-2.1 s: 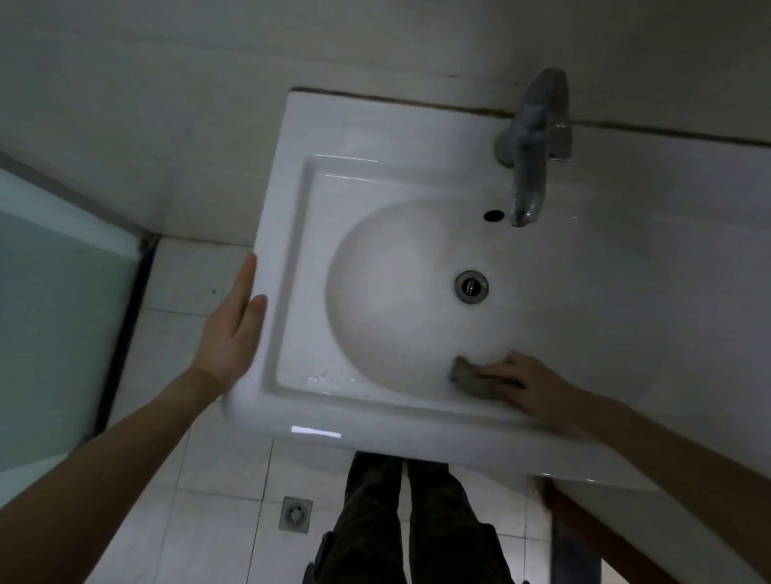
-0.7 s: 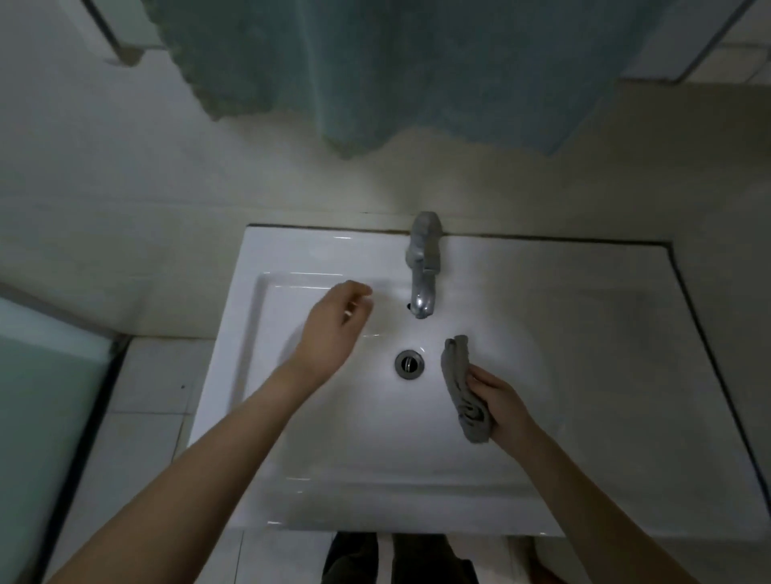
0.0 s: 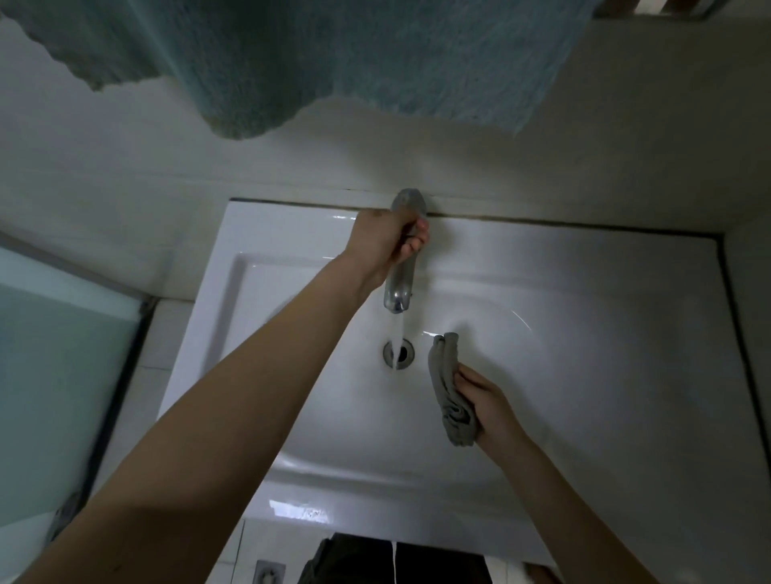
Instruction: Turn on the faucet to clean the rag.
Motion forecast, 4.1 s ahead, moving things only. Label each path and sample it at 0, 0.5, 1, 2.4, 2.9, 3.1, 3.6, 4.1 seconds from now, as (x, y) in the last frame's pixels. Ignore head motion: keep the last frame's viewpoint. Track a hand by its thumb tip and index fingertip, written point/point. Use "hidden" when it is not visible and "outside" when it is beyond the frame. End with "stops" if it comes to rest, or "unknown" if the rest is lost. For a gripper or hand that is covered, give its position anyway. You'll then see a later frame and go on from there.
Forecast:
gray rag: (452, 390) (388, 356) (412, 365) (415, 363) (380, 363) (387, 370) (379, 375) (398, 376)
left hand: (414, 219)/(423, 229) (333, 256)/(348, 280) (398, 322)/(395, 333) (382, 326)/(383, 346) (380, 336)/(394, 342) (382, 335)/(393, 343) (384, 333)/(392, 340) (393, 351)/(405, 352)
right hand: (451, 377)/(440, 363) (393, 341)/(379, 342) (402, 329)/(387, 341) (451, 340)/(440, 352) (375, 322)/(378, 336) (386, 322)/(387, 339) (383, 329)/(390, 343) (402, 328)/(405, 341)

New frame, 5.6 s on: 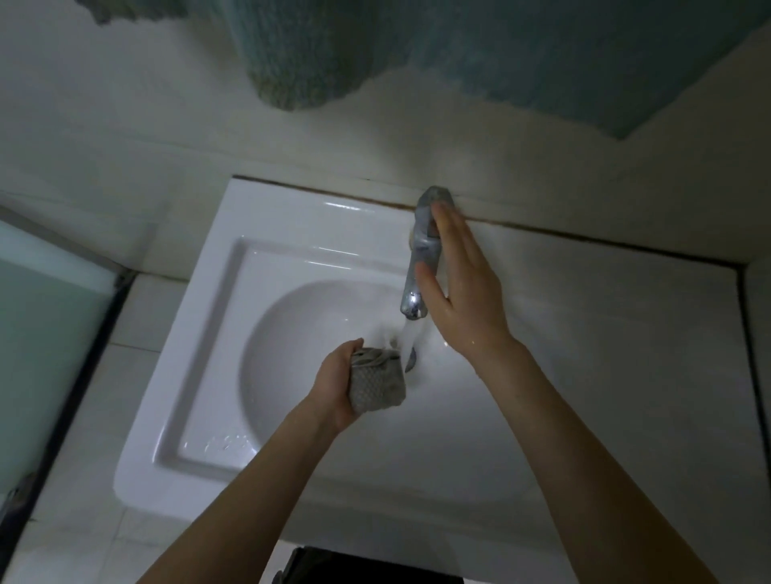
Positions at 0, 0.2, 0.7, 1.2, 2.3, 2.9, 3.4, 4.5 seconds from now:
gray rag: (377, 378) (373, 377) (391, 379) (404, 374) (387, 415) (431, 407) (449, 383) (426, 394)
chrome faucet lever: (436, 211) (436, 217) (439, 230) stops
left hand: (362, 344)/(388, 360) (361, 342)/(388, 357) (408, 314)/(425, 340) (390, 334)/(395, 352) (390, 378)/(386, 398) (456, 376)/(454, 364) (466, 370)/(441, 403) (427, 363)/(417, 368)
right hand: (417, 259)/(439, 206) (421, 292)/(430, 237) (380, 445)/(392, 324) (412, 404)/(405, 355) (399, 373)/(382, 406) (435, 370)/(413, 374) (435, 359)/(413, 365) (461, 367)/(441, 375)

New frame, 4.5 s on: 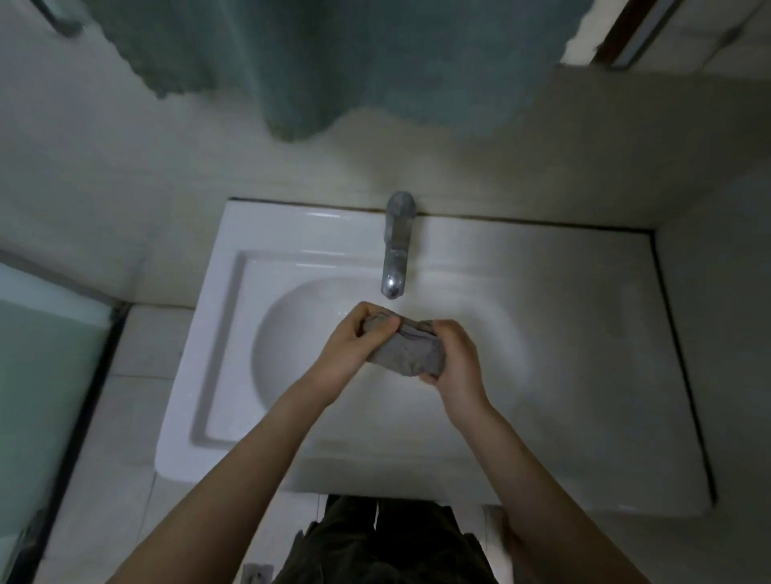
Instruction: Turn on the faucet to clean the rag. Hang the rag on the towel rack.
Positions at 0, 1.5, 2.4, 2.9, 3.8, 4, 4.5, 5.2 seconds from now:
gray rag: (405, 346) (395, 371) (401, 331) (374, 378) (337, 321) (372, 357) (370, 382) outside
left hand: (402, 321)/(396, 328) (410, 296)/(432, 288) (297, 291)/(309, 280) (384, 256)/(408, 266) (175, 200)/(192, 204) (251, 283)/(268, 285) (238, 356)/(254, 359) outside
right hand: (428, 322)/(415, 331) (431, 313)/(419, 337) (516, 299)/(503, 323) (427, 326)/(430, 283) (471, 324)/(471, 333) (464, 340)/(466, 360) (435, 320)/(432, 350) outside

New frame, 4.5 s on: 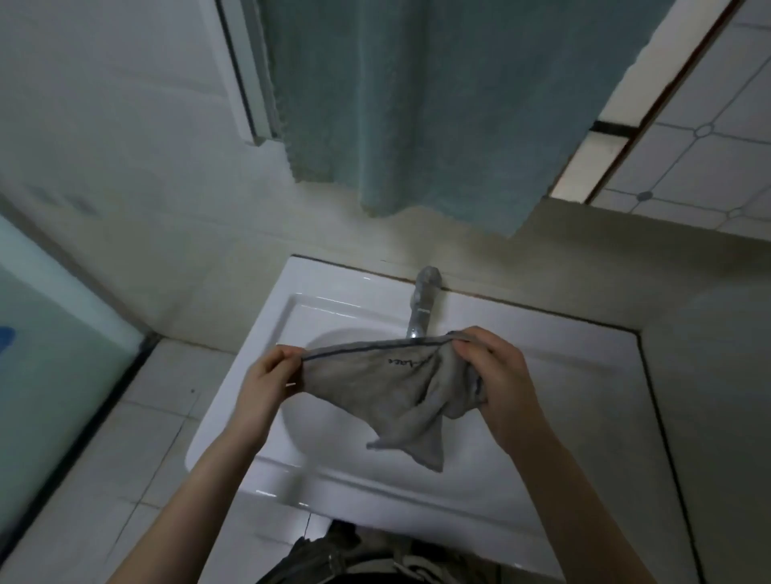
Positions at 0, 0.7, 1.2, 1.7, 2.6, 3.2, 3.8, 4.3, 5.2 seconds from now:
gray rag: (399, 388) outside outside outside outside outside outside outside outside
left hand: (296, 358)/(311, 360) outside outside outside outside outside outside outside unknown
right hand: (454, 341)/(451, 360) outside outside outside outside outside outside unknown

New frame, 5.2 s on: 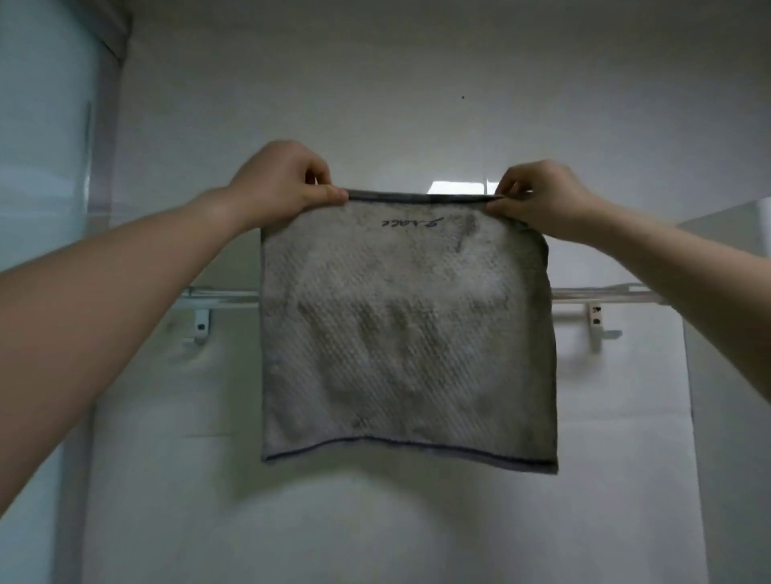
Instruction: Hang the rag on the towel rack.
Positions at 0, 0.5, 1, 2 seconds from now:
gray rag: (410, 328) (410, 416) (417, 396) (414, 387)
left hand: (349, 195)/(327, 200) (327, 300)/(301, 304) (330, 285)/(332, 290) (305, 285)/(311, 285)
right hand: (484, 204)/(494, 200) (487, 293)/(490, 301) (491, 269)/(478, 291) (508, 284)/(502, 288)

